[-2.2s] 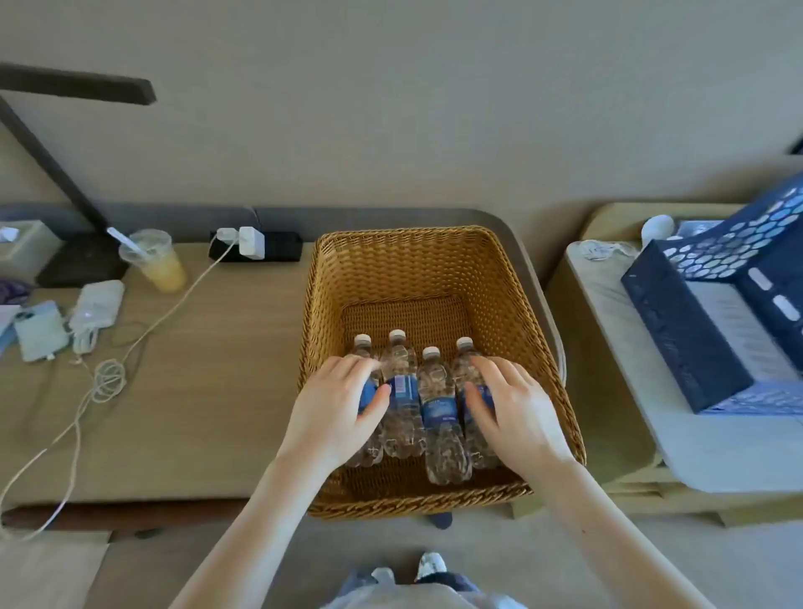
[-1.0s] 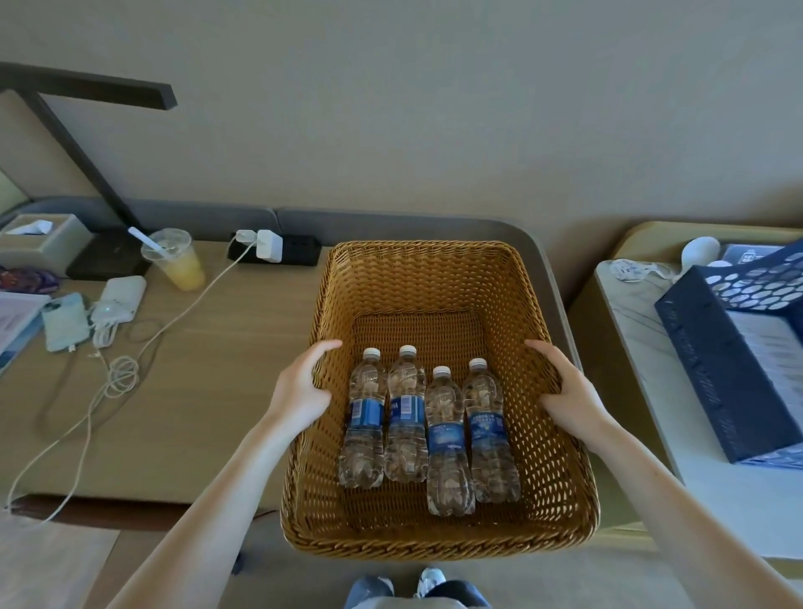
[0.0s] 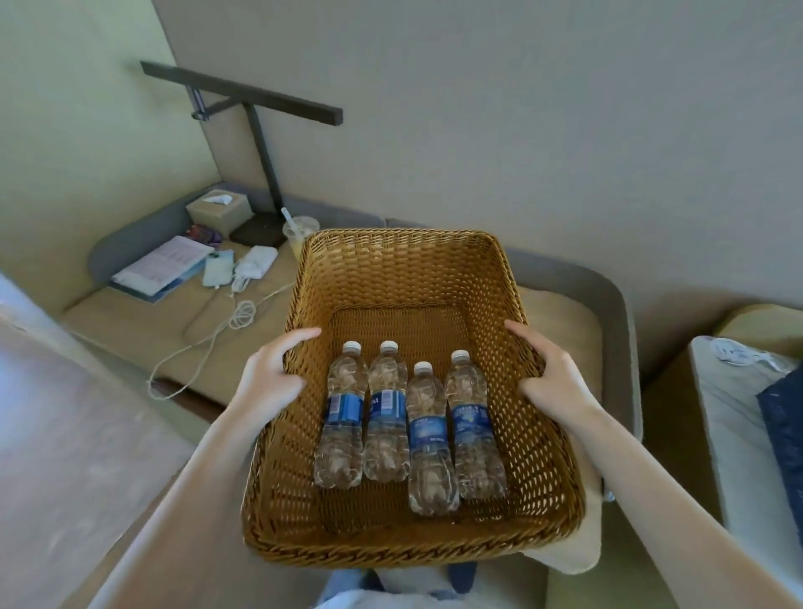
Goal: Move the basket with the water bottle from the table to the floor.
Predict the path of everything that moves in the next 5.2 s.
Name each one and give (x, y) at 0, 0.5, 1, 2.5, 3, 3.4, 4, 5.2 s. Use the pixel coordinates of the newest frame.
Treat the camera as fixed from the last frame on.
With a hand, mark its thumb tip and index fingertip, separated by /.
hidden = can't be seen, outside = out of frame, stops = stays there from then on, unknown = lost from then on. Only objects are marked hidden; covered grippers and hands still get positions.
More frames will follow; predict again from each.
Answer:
brown wicker basket: (412, 396) (261, 462) outside hidden hidden hidden hidden hidden
left hand: (299, 384)/(322, 328) (86, 533)/(81, 445) outside unknown
right hand: (513, 384)/(504, 322) (373, 392)/(333, 333) (115, 597)/(9, 547) unknown

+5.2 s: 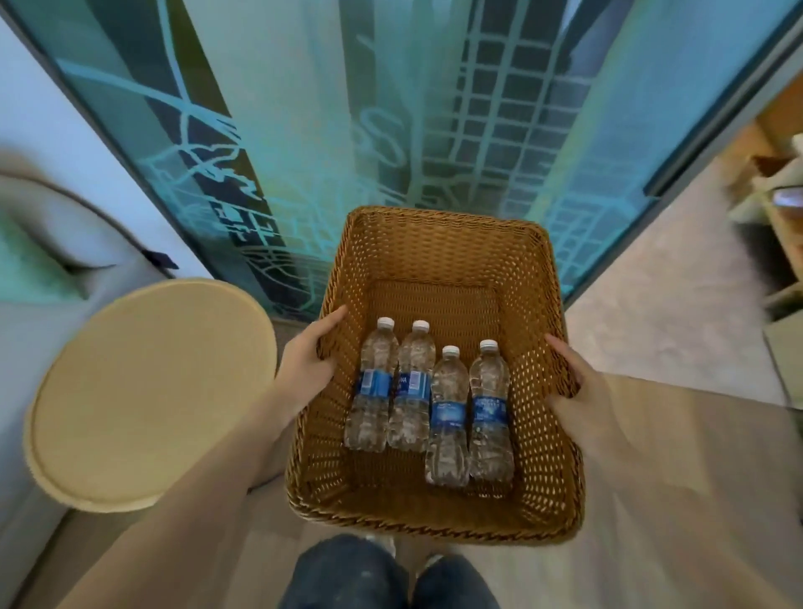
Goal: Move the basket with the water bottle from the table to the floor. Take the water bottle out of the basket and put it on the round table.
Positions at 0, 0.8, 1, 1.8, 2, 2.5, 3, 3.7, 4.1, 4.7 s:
brown wicker basket: (439, 374) (410, 415) (410, 411) (411, 401) stops
blue-label water bottle: (448, 416) (448, 416) (448, 416) (448, 416) (448, 416) (448, 416) (448, 416) (416, 416) stops
blue-label water bottle: (489, 412) (489, 412) (489, 412) (489, 412) (489, 412) (489, 412) (489, 412) (434, 415) stops
left hand: (334, 359)/(341, 311) (362, 404)/(365, 379) (368, 399)/(370, 377) (372, 389)/(373, 367) (370, 389)/(373, 368) (374, 388)/(374, 368) (419, 410)/(409, 413) (422, 436)/(409, 416) (423, 433)/(409, 418) (422, 431)/(411, 424)
right hand: (540, 397)/(547, 337) (455, 426)/(459, 401) (449, 420)/(453, 398) (449, 411)/(454, 389) (449, 410)/(455, 388) (447, 406)/(457, 385) (423, 409)/(440, 407) (419, 430)/(436, 422) stops

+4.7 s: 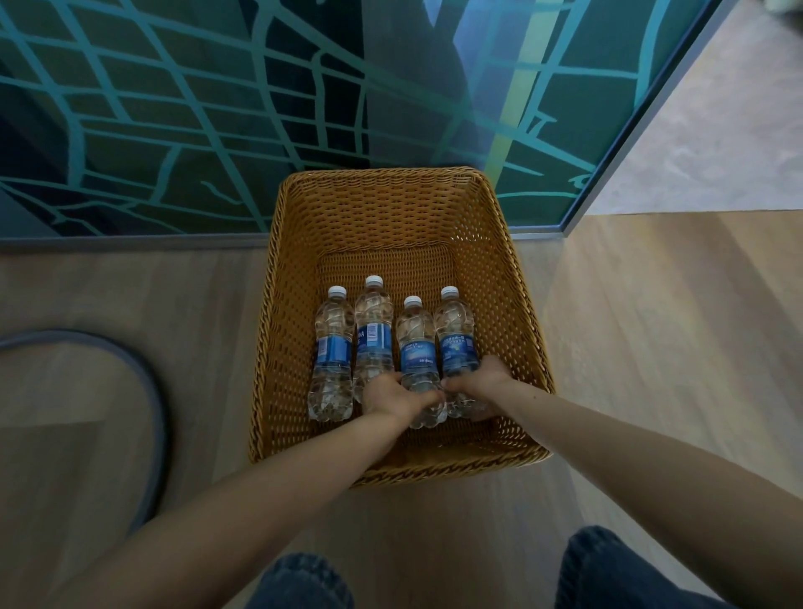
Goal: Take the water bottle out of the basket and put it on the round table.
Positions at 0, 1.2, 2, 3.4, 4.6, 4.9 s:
blue-label water bottle: (418, 359) (414, 364) (384, 291) hidden hidden hidden
blue-label water bottle: (458, 352) (451, 352) (429, 258) hidden hidden hidden
left hand: (443, 391)/(410, 384) (443, 391)/(408, 390) (416, 333)/(401, 331) unknown
right hand: (440, 385)/(467, 370) (441, 378)/(452, 380) (422, 312)/(430, 291) unknown

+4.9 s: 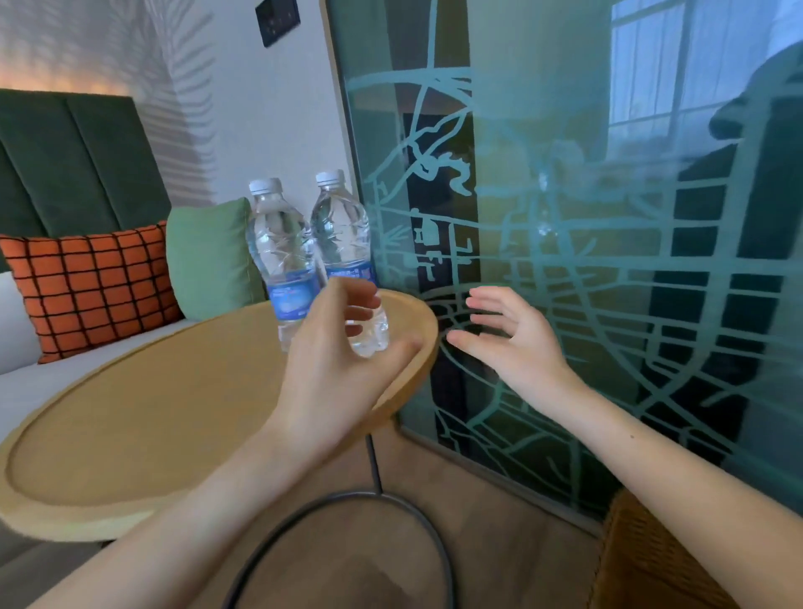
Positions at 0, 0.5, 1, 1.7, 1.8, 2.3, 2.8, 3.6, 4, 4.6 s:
left hand: (417, 335)/(378, 298) (722, 541)/(688, 486) outside outside outside outside outside unknown
right hand: (447, 335)/(465, 291) (753, 544)/(772, 505) outside outside outside outside outside unknown

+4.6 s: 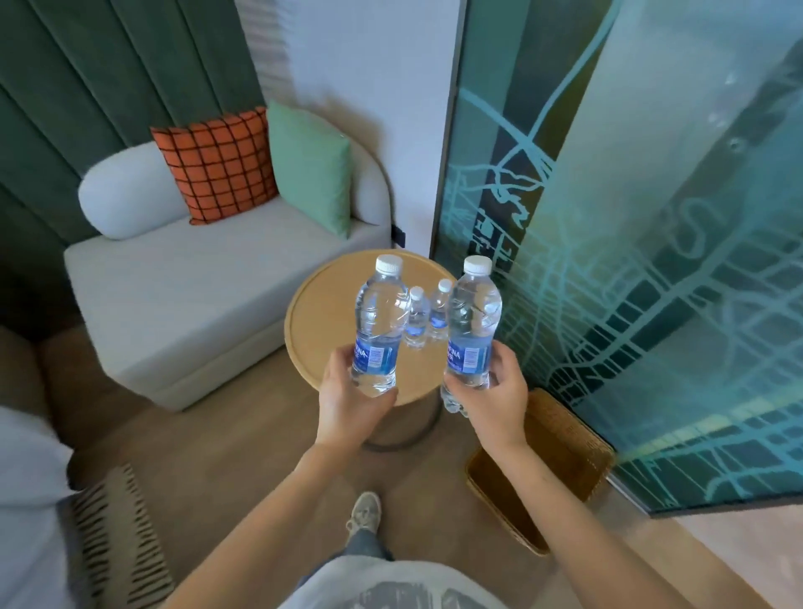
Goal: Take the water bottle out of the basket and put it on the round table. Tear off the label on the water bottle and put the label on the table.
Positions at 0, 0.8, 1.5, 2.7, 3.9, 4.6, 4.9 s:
blue-label water bottle: (379, 333) (347, 310) (340, 345) stops
blue-label water bottle: (470, 337) (387, 306) (372, 328) (378, 335) stops
left hand: (393, 391)/(364, 350) (359, 342)/(337, 320) (352, 364)/(334, 345) (320, 371)/(316, 375) (284, 413)/(276, 404) outside (59, 309)/(72, 307)
right hand: (445, 378)/(477, 341) (382, 341)/(397, 315) (369, 356)/(384, 335) (395, 367)/(401, 353) (353, 379)/(361, 367) (108, 348)/(131, 338) (133, 289)/(155, 284)

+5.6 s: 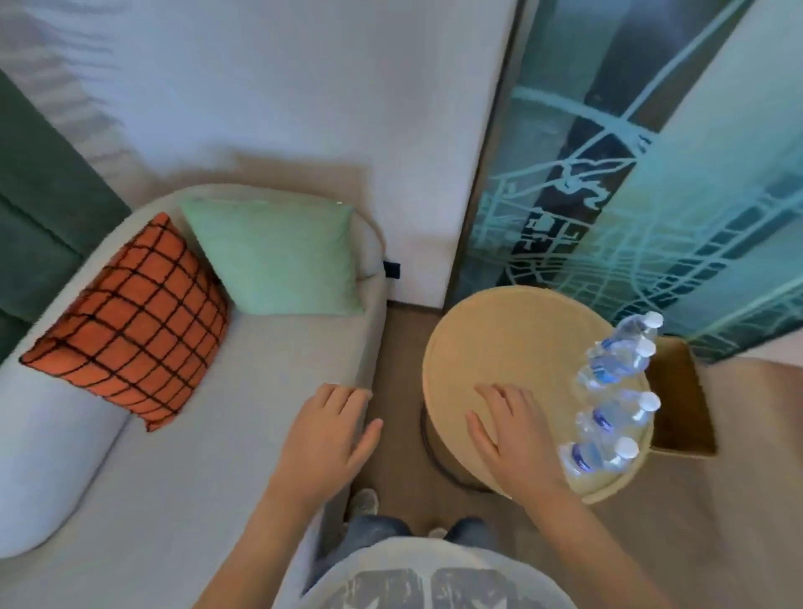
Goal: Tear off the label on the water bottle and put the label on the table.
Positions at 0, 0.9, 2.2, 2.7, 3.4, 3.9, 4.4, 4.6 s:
blue-label water bottle: (596, 455) (596, 455) (596, 455) (595, 452) (728, 407) outside outside outside
left hand: (377, 419)/(365, 411) (562, 420)/(552, 406) (551, 392)/(563, 384) (536, 388)/(547, 380) (605, 348)/(606, 345) (762, 273)/(769, 273) (748, 279)/(778, 298) (748, 325)/(791, 314)
right hand: (476, 413)/(483, 395) (639, 496)/(644, 511) (588, 441)/(639, 465) (580, 438)/(622, 450) (722, 394)/(784, 401) outside outside outside

